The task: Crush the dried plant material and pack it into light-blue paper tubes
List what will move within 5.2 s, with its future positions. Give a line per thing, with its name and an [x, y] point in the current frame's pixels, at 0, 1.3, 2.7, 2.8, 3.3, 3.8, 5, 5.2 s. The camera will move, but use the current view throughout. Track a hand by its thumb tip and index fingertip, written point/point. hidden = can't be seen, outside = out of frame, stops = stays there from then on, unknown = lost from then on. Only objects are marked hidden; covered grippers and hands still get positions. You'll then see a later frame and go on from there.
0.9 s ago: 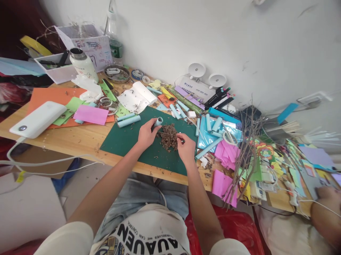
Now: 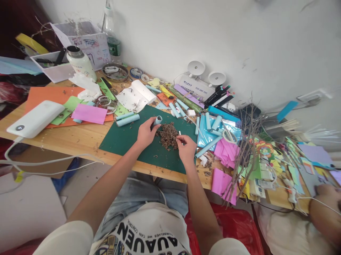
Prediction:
white tamping stick: [180, 135] [180, 135] [180, 135] [180, 135] [180, 135] hidden [190, 133] [189, 119]
right hand: [179, 139]/[176, 138] [181, 139]/[176, 134] [163, 120]/[159, 115] [161, 121]/[160, 111] [161, 120]/[158, 120] [154, 123]/[152, 116] [190, 139]/[188, 141] [192, 126]/[190, 124]

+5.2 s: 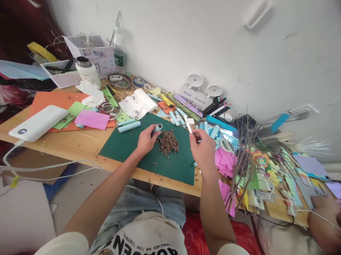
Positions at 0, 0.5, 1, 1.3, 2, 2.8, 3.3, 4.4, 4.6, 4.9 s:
white tamping stick: [189, 128] [173, 126] [165, 120] [166, 121] [164, 120] [165, 120] [165, 121] [167, 117] [169, 118] [170, 119]
right hand: [192, 134]/[190, 133] [173, 123]/[170, 125] [161, 116]/[163, 126] [163, 118]/[164, 127] [163, 117]/[163, 124] [163, 117]/[164, 124] [162, 117]/[162, 123] [161, 115]/[160, 123] [161, 117]/[162, 125] [163, 115]/[164, 124]

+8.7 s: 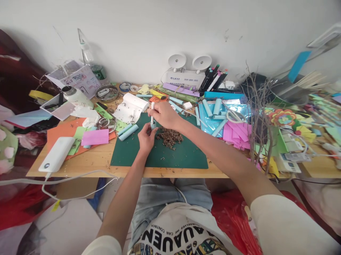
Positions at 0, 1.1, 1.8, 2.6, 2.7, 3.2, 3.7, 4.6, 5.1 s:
white tamping stick: [152, 113] [154, 113] [153, 113] [152, 113] [153, 114] [154, 113] [183, 127] [180, 137] [178, 142]
right hand: [148, 112]/[151, 118] [150, 112]/[153, 119] [148, 113]/[151, 119] [149, 113]/[152, 120] [150, 113]/[152, 120] [150, 113]/[154, 120] [185, 127]/[181, 126] [182, 137]/[178, 133] [175, 131]/[176, 133]

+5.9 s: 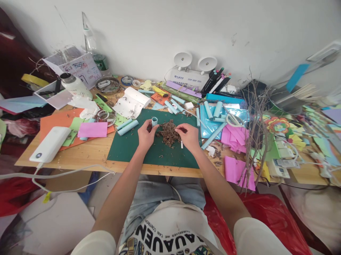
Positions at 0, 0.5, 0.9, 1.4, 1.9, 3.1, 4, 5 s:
right hand: [177, 128]/[175, 130] [177, 129]/[173, 129] [179, 125]/[175, 126] [159, 117]/[154, 119] [158, 120]/[153, 121] [176, 137]/[174, 132] [157, 118]/[154, 117] [156, 120]/[154, 123]

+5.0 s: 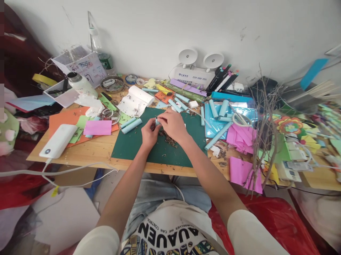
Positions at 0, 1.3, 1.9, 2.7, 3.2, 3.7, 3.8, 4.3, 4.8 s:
white tamping stick: [185, 128] [171, 107] [160, 112] stops
right hand: [159, 118]/[157, 122] [176, 101]/[172, 106] [159, 105]/[159, 111] [159, 104]/[158, 109] [157, 103]/[159, 110] [156, 106]/[157, 112] [157, 106]/[157, 112] [157, 106]/[158, 111] [156, 103]/[159, 111]

